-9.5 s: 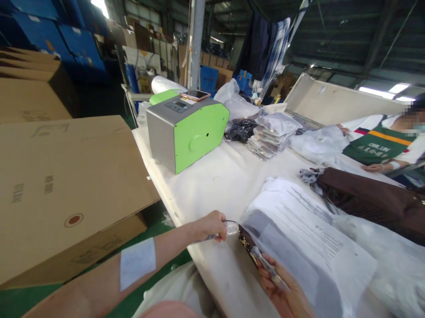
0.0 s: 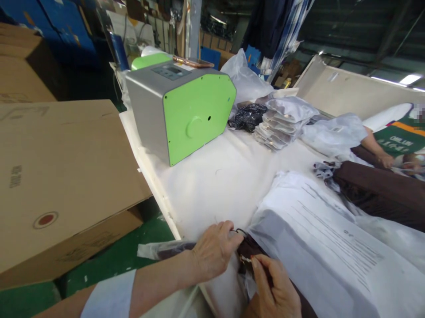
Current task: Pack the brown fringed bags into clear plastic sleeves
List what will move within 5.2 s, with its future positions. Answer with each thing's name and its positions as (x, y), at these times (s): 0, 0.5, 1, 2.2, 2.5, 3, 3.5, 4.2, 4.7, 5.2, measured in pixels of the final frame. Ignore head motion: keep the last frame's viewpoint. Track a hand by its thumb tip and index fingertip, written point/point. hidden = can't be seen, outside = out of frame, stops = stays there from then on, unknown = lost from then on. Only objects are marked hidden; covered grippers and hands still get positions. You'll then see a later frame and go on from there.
brown fringed bag: (296, 272) (298, 273) (296, 275) (301, 276) (301, 273) (303, 272) (300, 271) (299, 270) (294, 272) (299, 285)
kraft paper hang tag: (252, 309) (250, 307) (252, 310) (253, 310) (253, 307) (251, 306) (250, 315) (248, 311) (246, 283) (247, 281)
left hand: (229, 243)/(238, 239) (234, 240)/(233, 243) (230, 242)/(234, 245) (232, 246)/(235, 248) (230, 246)/(237, 246) (231, 246)/(237, 246) (229, 255)/(235, 253) (227, 249)/(231, 253) (229, 222)/(235, 229) (235, 231)/(241, 220)
right hand: (253, 263)/(250, 261) (256, 258)/(252, 261) (259, 254)/(257, 258) (246, 246)/(245, 249) (247, 245)/(247, 247) (242, 241)/(242, 245) (240, 249)/(237, 256) (239, 253)/(238, 251) (236, 233)/(232, 233) (238, 232)/(234, 235)

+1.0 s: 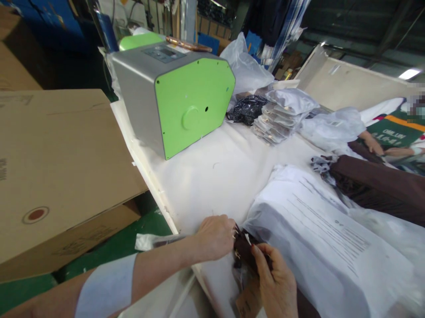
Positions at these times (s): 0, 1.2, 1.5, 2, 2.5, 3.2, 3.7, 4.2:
brown fringed bag: (292, 265) (297, 266) (297, 264) (298, 263) (296, 262) (295, 261) (291, 263) (295, 275)
kraft paper hang tag: (249, 300) (250, 300) (250, 297) (248, 296) (246, 305) (245, 301) (243, 275) (244, 273)
left hand: (228, 235)/(231, 237) (229, 239)/(233, 241) (228, 239)/(235, 239) (229, 239)/(234, 238) (227, 248)/(233, 246) (225, 242)/(228, 245) (226, 216)/(233, 222) (232, 225)/(239, 213)
right hand: (256, 247)/(254, 250) (243, 239)/(243, 241) (245, 237)/(244, 240) (240, 234)/(239, 237) (237, 242)/(234, 249) (236, 245)/(235, 244) (234, 226)/(230, 226) (235, 225)/(231, 229)

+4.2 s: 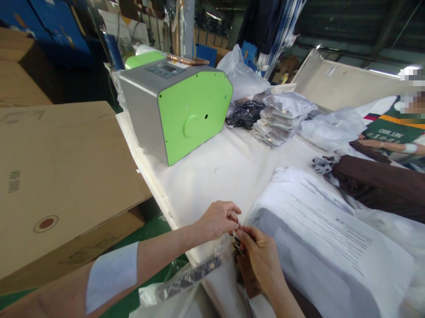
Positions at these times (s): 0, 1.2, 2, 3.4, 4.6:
kraft paper hang tag: (248, 277) (239, 264) (233, 252) hidden (267, 259)
left hand: (235, 229)/(241, 217) (230, 228)/(230, 223) (233, 296)/(249, 245) outside/(322, 317) (271, 239)/(265, 240)
right hand: (238, 229)/(234, 233) (247, 255)/(245, 252) (246, 252)/(244, 248) unknown

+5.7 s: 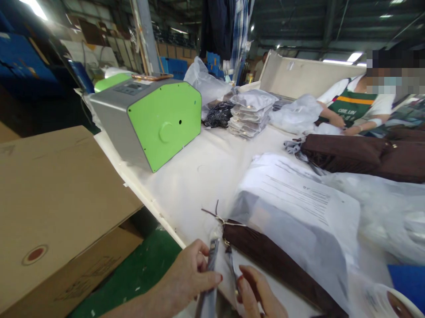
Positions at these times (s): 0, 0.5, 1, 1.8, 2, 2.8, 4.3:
brown fringed bag: (282, 247) (287, 249) (284, 238) (272, 215) (274, 214) (281, 213) (278, 210)
clear plastic sleeve: (296, 216) (296, 216) (294, 221) (279, 213) (273, 212) (271, 210) (265, 210)
kraft paper hang tag: hidden hidden (261, 217) (258, 195) (263, 196) (276, 198) (281, 195)
left hand: (220, 277)/(212, 262) (230, 231)/(233, 222) (223, 208)/(225, 209) (223, 242)/(233, 234) (238, 257)/(264, 258) (288, 264)/(326, 254) unknown

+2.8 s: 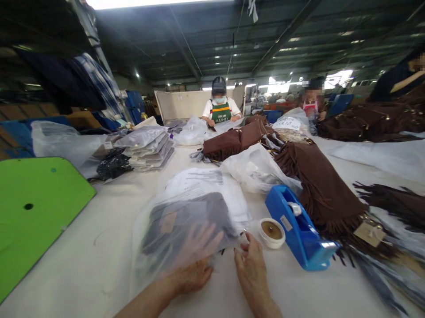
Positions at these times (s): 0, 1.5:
right hand: (243, 248)/(246, 232) (244, 234)/(242, 240)

